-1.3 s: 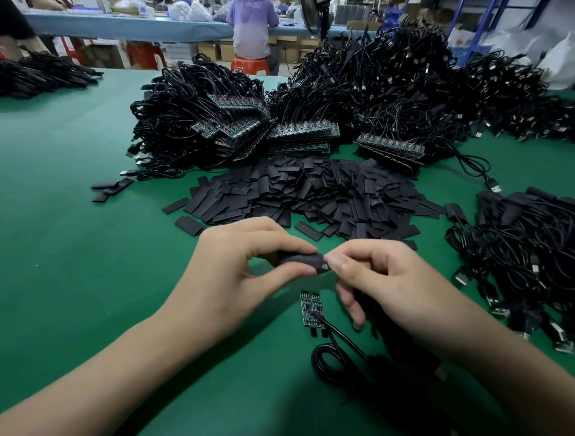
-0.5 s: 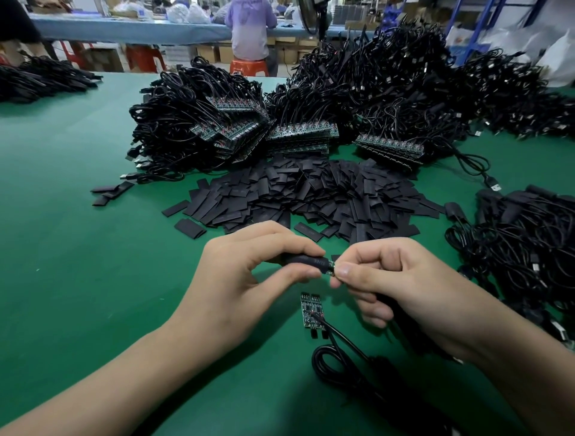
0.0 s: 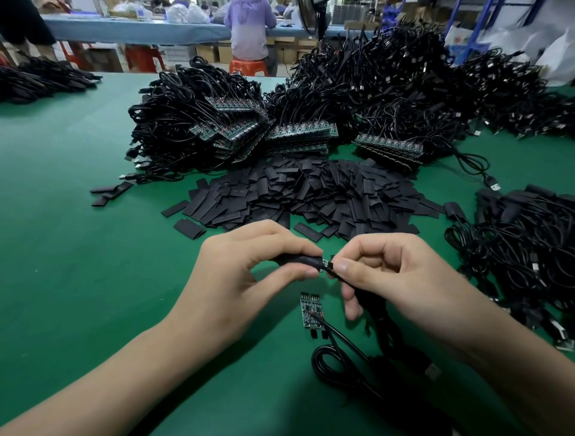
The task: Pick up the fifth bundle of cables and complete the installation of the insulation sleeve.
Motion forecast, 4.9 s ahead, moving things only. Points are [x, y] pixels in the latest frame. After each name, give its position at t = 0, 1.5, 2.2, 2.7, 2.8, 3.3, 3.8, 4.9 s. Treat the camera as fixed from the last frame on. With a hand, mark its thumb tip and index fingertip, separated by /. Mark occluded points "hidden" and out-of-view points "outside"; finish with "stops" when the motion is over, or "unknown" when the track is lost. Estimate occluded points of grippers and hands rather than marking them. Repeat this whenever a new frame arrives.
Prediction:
black USB cable with circuit board: [385, 325] [378, 283] [366, 291] [364, 282] [363, 281] [362, 278] [480, 260] hidden
black insulation sleeve: [301, 261] [314, 245] [314, 247] [312, 235] [311, 234] [307, 233] hidden hidden
black USB cable with circuit board: [350, 378] [350, 378] [350, 378] [350, 378] [350, 378] [350, 378] [355, 381] [358, 295]
black USB cable with circuit board: [384, 372] [384, 372] [384, 372] [384, 372] [384, 372] [384, 372] [388, 377] [351, 384]
left hand: [312, 267]/[313, 252] [325, 264]/[310, 214] [315, 267]/[315, 223] [317, 254]/[302, 204] [317, 252]/[301, 202] [314, 253]/[293, 199] [343, 339]/[315, 294] [298, 289]/[306, 277]
right hand: [334, 264]/[336, 284] [335, 257]/[329, 255] [331, 268]/[332, 276] [327, 263]/[321, 267] [328, 262]/[320, 269] [326, 262]/[321, 271] [458, 216]/[484, 208] [378, 212]/[363, 230]

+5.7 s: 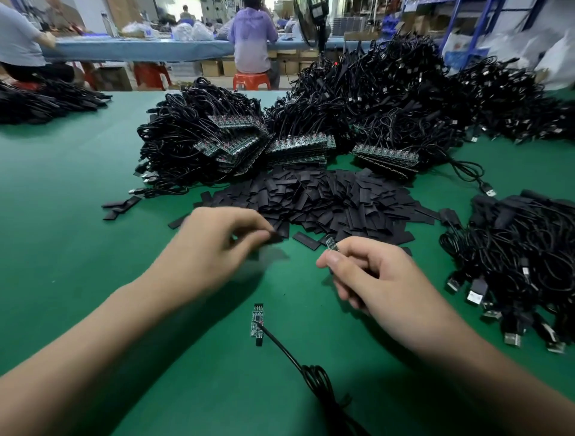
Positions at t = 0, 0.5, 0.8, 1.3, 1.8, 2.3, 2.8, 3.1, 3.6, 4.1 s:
black USB cable with circuit board: [368, 274] [361, 276] [359, 294] [379, 332] [381, 342] [372, 334] [360, 319] [347, 301] [354, 284] [349, 288]
black insulation sleeve: [272, 236] [304, 262] [300, 262] [299, 285] [302, 290] [304, 298] [301, 287] [296, 273] [297, 256] [297, 248]
left hand: [265, 233]/[273, 236] [317, 273]/[314, 250] [304, 271]/[306, 250] [302, 288]/[312, 272] [308, 293]/[314, 280] [314, 301]/[325, 288] [306, 291]/[314, 277] [299, 276]/[306, 260] [310, 267]/[306, 237] [307, 263]/[293, 234]
right hand: [327, 254]/[322, 274] [321, 261]/[324, 280] [327, 262]/[327, 294] [321, 291]/[330, 322] [318, 298]/[329, 330] [316, 299]/[324, 286] [323, 290]/[324, 295] [326, 282]/[323, 284] [321, 274]/[319, 266] [317, 273]/[316, 271]

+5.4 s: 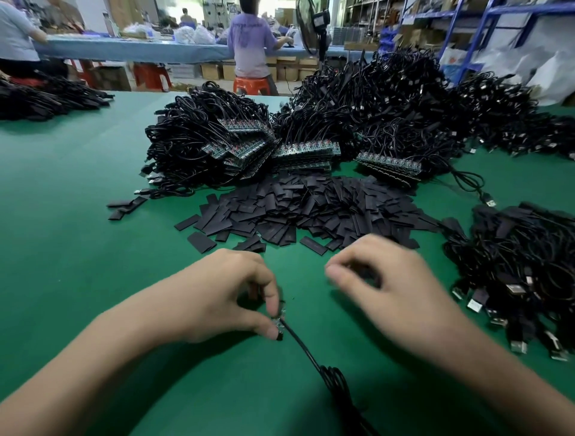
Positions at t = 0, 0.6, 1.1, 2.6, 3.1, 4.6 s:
black USB cable with circuit board: [335, 385] [358, 364] [382, 363] [395, 356] stops
black insulation sleeve: hidden hidden [228, 246] [305, 268] [306, 275] [306, 285]
left hand: [281, 340]/[276, 311] [316, 311]/[303, 279] [253, 244]/[246, 236] [308, 274]/[317, 258] [309, 280]/[320, 266] [314, 287]/[318, 275]
right hand: [330, 267]/[329, 274] [302, 290]/[306, 300] [325, 271]/[319, 283] [328, 272]/[322, 284] [325, 284]/[319, 297] [326, 286]/[325, 302]

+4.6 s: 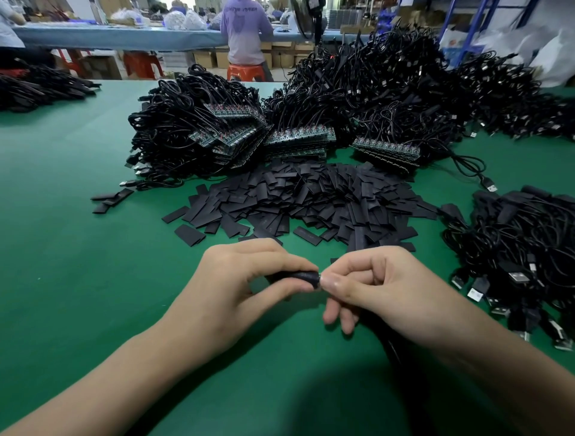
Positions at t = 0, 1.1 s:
black USB cable with circuit board: [395, 351] [369, 349]
black insulation sleeve: [298, 278] [306, 250]
left hand: [307, 281]/[311, 268] [307, 264]/[301, 230]

